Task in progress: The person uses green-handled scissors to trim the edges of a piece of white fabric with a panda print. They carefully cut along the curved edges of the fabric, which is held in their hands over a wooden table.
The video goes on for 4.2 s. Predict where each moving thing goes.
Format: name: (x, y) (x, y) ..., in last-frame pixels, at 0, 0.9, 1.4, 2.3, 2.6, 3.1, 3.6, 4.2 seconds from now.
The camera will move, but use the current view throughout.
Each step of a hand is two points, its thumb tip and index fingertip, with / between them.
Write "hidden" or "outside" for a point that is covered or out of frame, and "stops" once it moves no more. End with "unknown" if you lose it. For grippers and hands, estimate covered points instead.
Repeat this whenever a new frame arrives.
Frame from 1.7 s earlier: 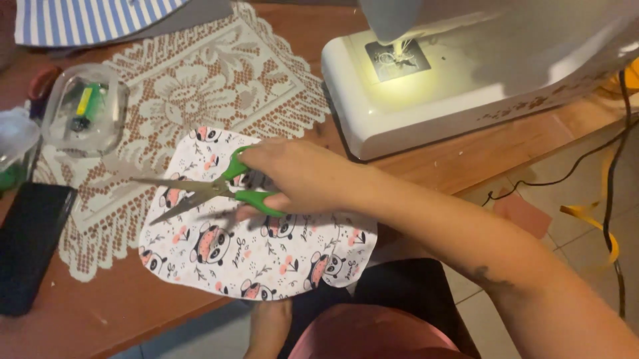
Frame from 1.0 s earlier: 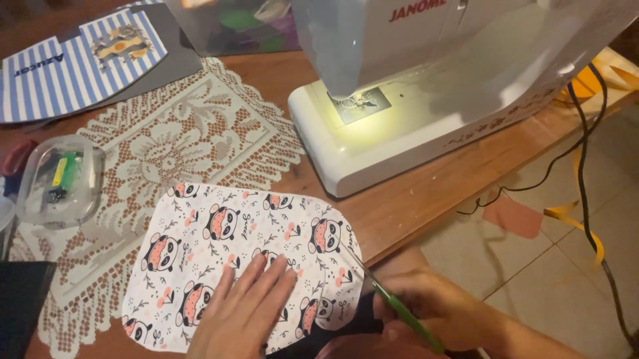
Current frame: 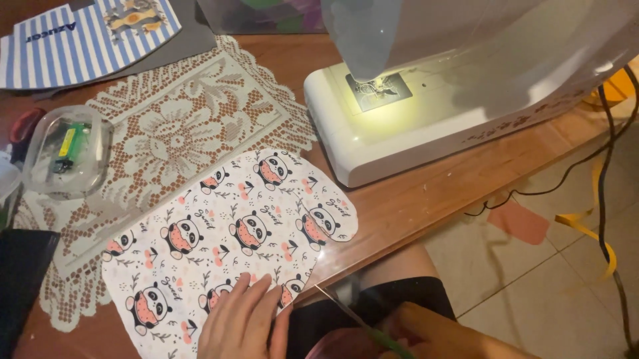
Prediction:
green-handled scissors: (365, 327) (324, 287) (336, 289) (347, 294) stops
white panda-print fabric: (225, 254) (217, 241) (228, 235) (231, 235) (231, 235) (237, 237) (241, 240) (246, 242)
left hand: (287, 304)/(281, 288) (307, 300)/(300, 286) (307, 291)/(308, 285) (320, 271)/(313, 267) (314, 271)/(315, 266) (319, 281)/(319, 276) (320, 287)/(321, 283) (319, 291)/(324, 297)
right hand: outside (314, 317)/(319, 339) (326, 316)/(330, 338) (338, 316)/(370, 336) (347, 330)/(386, 342) (345, 330)/(388, 339) (346, 332)/(392, 336) (356, 328)/(387, 334)

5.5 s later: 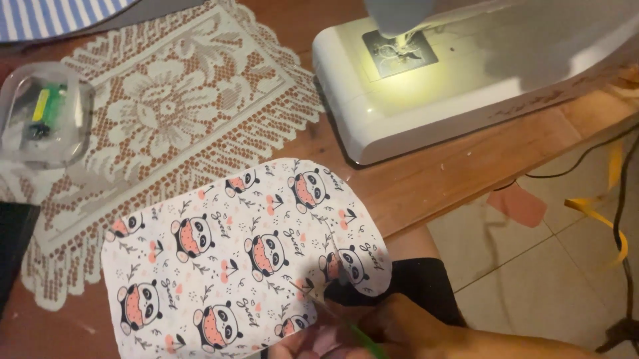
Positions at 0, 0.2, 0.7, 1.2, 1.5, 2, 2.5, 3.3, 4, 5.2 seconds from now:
green-handled scissors: (344, 321) (339, 329) (307, 349) (306, 353) (308, 351) (307, 350) (304, 348) (306, 346) (303, 352) (304, 347)
white panda-print fabric: (237, 270) (234, 279) (222, 285) (221, 287) (225, 286) (226, 284) (231, 287) (241, 283) (238, 285) (250, 278)
right hand: (340, 352)/(355, 350) outside/(333, 348) outside outside outside outside outside (328, 353)/outside outside (291, 346)/(239, 317)

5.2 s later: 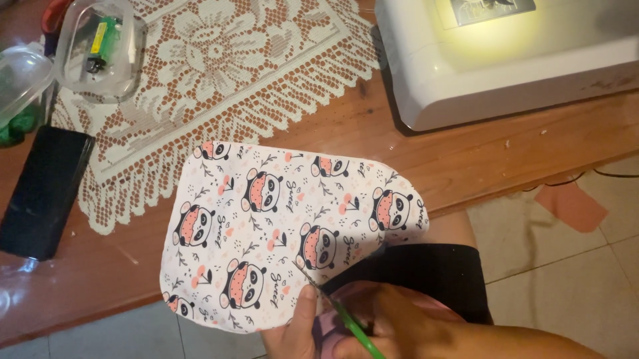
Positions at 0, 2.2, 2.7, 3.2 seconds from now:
green-handled scissors: (334, 304) (411, 275) (414, 272) (386, 288)
white panda-print fabric: (282, 233) hidden hidden (267, 241)
right hand: (322, 301)/(272, 265) (399, 305)/(386, 317) (410, 306)/(385, 322) (391, 321)/(389, 317)

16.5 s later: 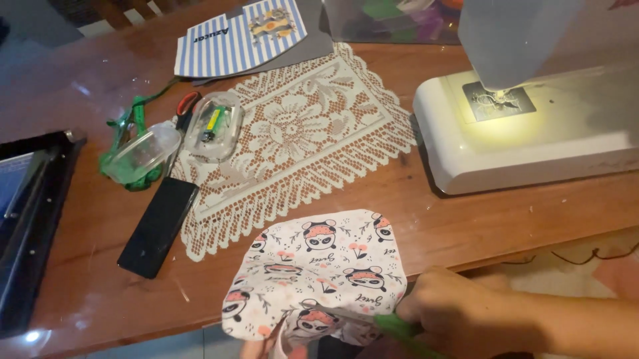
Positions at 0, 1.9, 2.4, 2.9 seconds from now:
green-handled scissors: (367, 318) (384, 352) (385, 356) outside
white panda-print fabric: hidden (335, 304) (343, 305) (351, 306)
right hand: (394, 347)/(424, 346) outside/(446, 354) outside outside/(453, 353)

